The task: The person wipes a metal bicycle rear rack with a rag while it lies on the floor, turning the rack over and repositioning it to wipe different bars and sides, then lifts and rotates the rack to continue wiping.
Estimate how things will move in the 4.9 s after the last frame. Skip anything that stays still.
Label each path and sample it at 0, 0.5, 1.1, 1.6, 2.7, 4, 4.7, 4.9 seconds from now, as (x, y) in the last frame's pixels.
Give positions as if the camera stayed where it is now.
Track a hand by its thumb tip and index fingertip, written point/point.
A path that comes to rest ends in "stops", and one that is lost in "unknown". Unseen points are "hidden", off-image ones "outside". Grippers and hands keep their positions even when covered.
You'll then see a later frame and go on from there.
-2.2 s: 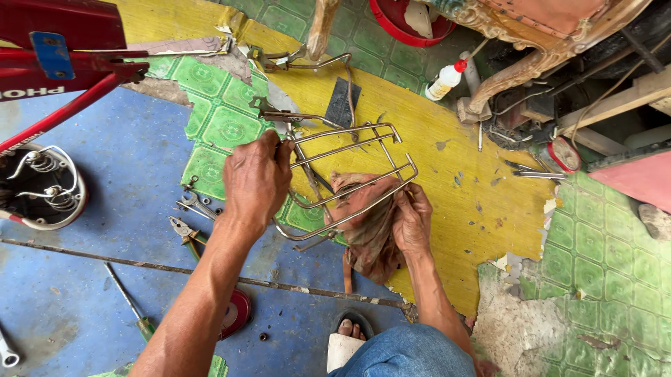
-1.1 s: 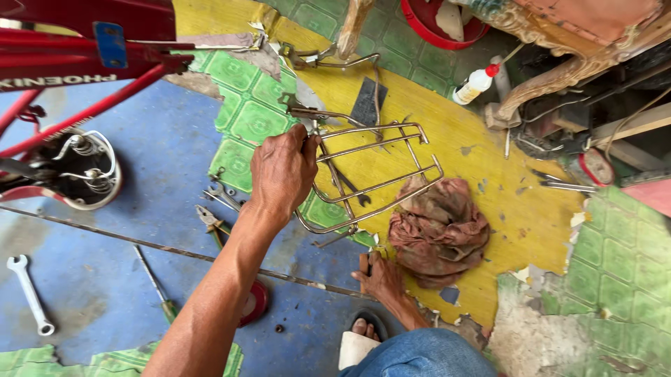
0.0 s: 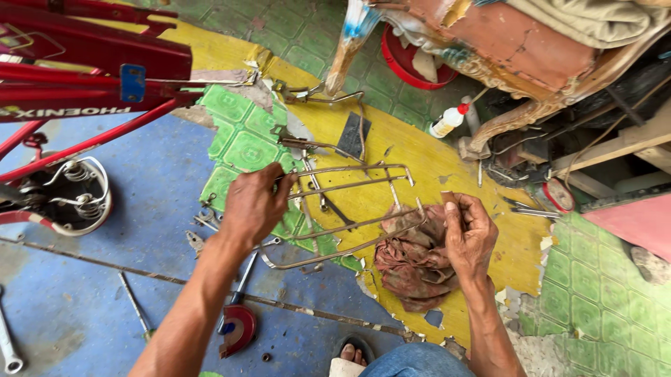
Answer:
metal bicycle rear rack: (338, 213) (326, 220) (319, 219) (327, 224) (352, 237) (359, 243) (353, 239) (352, 236)
folded brown sandpaper strip: (448, 199) (439, 198) (422, 188) (418, 196) hidden hidden (446, 215) (441, 212)
left hand: (294, 175)/(280, 189) (273, 180)/(256, 192) (262, 182)/(248, 191) (274, 184)/(260, 192) (315, 187)/(299, 190) (329, 192)/(317, 194) (319, 190)/(303, 193) (315, 188)/(302, 191)
right hand: (448, 203)/(447, 196) (438, 203)/(435, 197) (414, 195)/(412, 189) (418, 198)/(415, 193) (433, 227)/(425, 220) (446, 233)/(450, 227) (449, 222)/(431, 216) (441, 219)/(429, 216)

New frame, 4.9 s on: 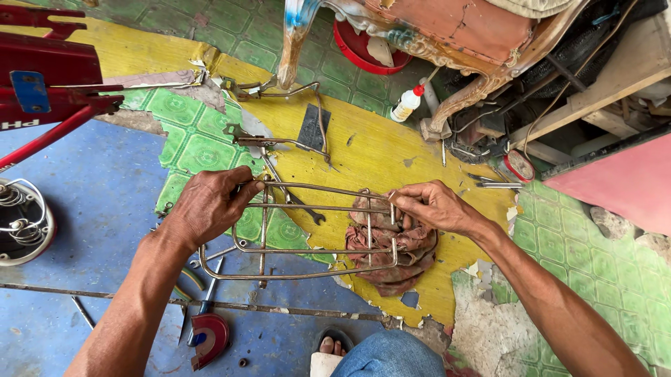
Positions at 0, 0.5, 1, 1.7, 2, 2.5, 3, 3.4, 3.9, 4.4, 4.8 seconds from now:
metal bicycle rear rack: (306, 230) (314, 228) (323, 233) (332, 233) (323, 228) (315, 225) (319, 216) (316, 214) (321, 209) (323, 210) (318, 212)
dirty reddish-pink rag: (391, 245) (391, 245) (391, 245) (391, 245) (391, 245) (391, 245) (391, 245) (396, 244) (371, 225) stops
folded brown sandpaper strip: (393, 196) hidden hidden hidden hidden hidden (302, 285) stops
left hand: (261, 185)/(249, 190) (274, 182)/(263, 185) (288, 186)/(275, 190) (300, 186)/(284, 191) (285, 182)/(272, 187) (270, 183)/(254, 190) (269, 177)/(251, 185) (265, 174)/(248, 183) (280, 170)/(266, 175) (285, 170)/(270, 175) (279, 172)/(260, 179)
right hand: (398, 203)/(388, 201) (393, 205)/(383, 199) (405, 208)/(406, 206) (401, 207)/(395, 197) (400, 200)/(394, 201) (419, 232)/(412, 226) (384, 232)/(395, 208) (392, 198)/(385, 207) (382, 176)/(374, 166) (391, 181)/(378, 171) (399, 172)/(389, 170)

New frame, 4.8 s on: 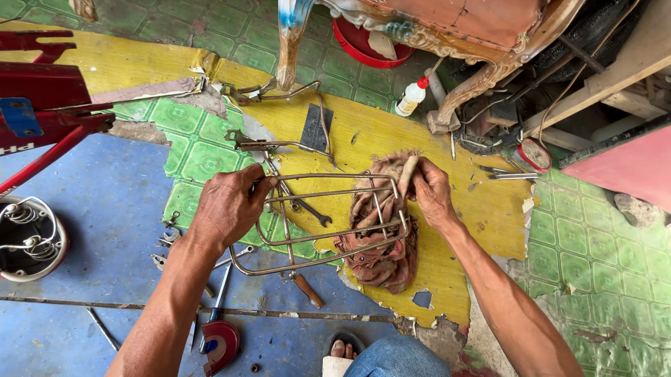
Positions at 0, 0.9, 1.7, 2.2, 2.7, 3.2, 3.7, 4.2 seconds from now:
metal bicycle rear rack: (320, 218) (313, 214) (304, 226) (304, 221) (313, 220) (311, 200) (313, 197) (343, 208)
dirty reddish-pink rag: (380, 228) (376, 234) (391, 230) (386, 241) (373, 251) stops
folded brown sandpaper strip: (308, 290) (308, 290) (308, 290) (308, 290) (298, 289) (329, 252) (333, 200) hidden
left hand: (277, 179)/(258, 187) (265, 177)/(250, 186) (255, 187)/(241, 195) (251, 184)/(234, 194) (258, 184)/(245, 190) (259, 172)/(252, 181) (265, 170)/(262, 179) (218, 195)/(222, 200)
right hand: (404, 170)/(394, 168) (377, 182)/(372, 172) (459, 176)/(453, 170) (394, 245)/(389, 241) (305, 298)/(310, 283) (338, 259)/(337, 249) (345, 204)/(348, 199) (344, 194)/(341, 200)

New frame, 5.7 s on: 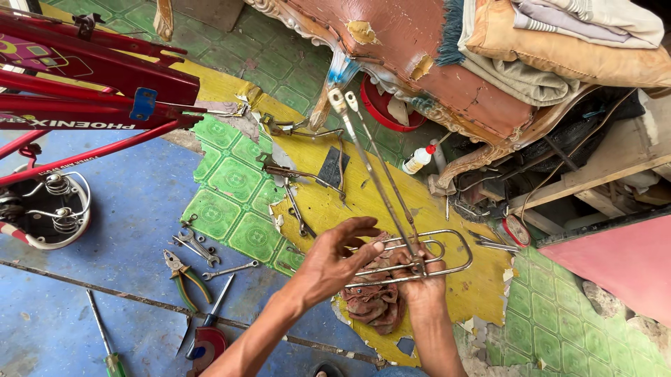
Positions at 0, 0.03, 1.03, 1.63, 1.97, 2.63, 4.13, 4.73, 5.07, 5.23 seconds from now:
metal bicycle rear rack: (393, 259) (393, 258) (371, 276) (405, 270) (449, 267) (520, 274) (490, 251) (427, 228) (354, 231) (345, 227)
left hand: (379, 245)/(373, 220) (383, 243)/(377, 218) (364, 158)/(375, 140) (311, 167)/(324, 154) (291, 186)/(324, 181) (270, 181)/(272, 204) (298, 206)/(281, 242) (321, 212)/(304, 194) (311, 207)/(307, 215) (291, 205)/(283, 205)
right hand: (421, 243)/(421, 248) (421, 244)/(419, 247) (407, 251)/(403, 259) (431, 255)/(420, 259) (473, 263)/(455, 265) (487, 349)/(481, 329) (514, 244)/(492, 254) (422, 204)/(408, 205) (333, 213)/(333, 218) (314, 213)/(320, 217)

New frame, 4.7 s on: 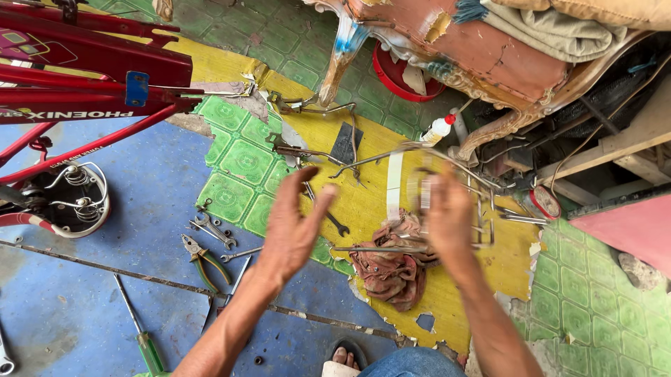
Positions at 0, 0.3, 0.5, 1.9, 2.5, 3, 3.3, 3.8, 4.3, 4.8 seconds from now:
metal bicycle rear rack: (446, 204) (367, 210) (358, 206) (345, 282) (351, 300) (348, 294) (350, 293) (348, 294) (348, 299) (349, 292)
left hand: (330, 192)/(312, 174) (320, 187)/(317, 195) (300, 185)/(292, 186) (300, 261)/(286, 231) (302, 283)/(292, 259) (300, 272)/(287, 248) (301, 274)/(290, 244) (301, 274)/(288, 248) (302, 276)/(291, 252) (303, 269)/(290, 247)
right hand: (439, 179)/(424, 180) (345, 192)/(345, 197) (325, 193)/(331, 197) (303, 295)/(296, 282) (309, 309)/(298, 298) (308, 304)/(297, 284) (306, 303)/(295, 288) (307, 323)/(305, 324) (309, 302)/(303, 296) (312, 297)/(300, 281)

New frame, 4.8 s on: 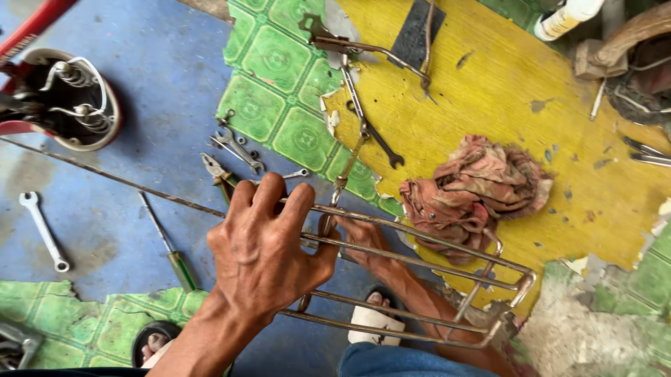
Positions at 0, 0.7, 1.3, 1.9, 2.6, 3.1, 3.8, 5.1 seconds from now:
left hand: (325, 229)/(305, 200) (324, 225)/(306, 191) (321, 226)/(300, 192) (322, 226)/(301, 196) (317, 228)/(297, 193) (319, 219)/(297, 185) (324, 223)/(305, 188) (322, 220)/(301, 184)
right hand: (349, 234)/(335, 215) (344, 230)/(332, 213) (341, 247)/(332, 237) (334, 267)/(326, 259) (340, 266)/(330, 246) (338, 252)/(332, 230) (336, 250)/(330, 242) (342, 233)/(327, 215)

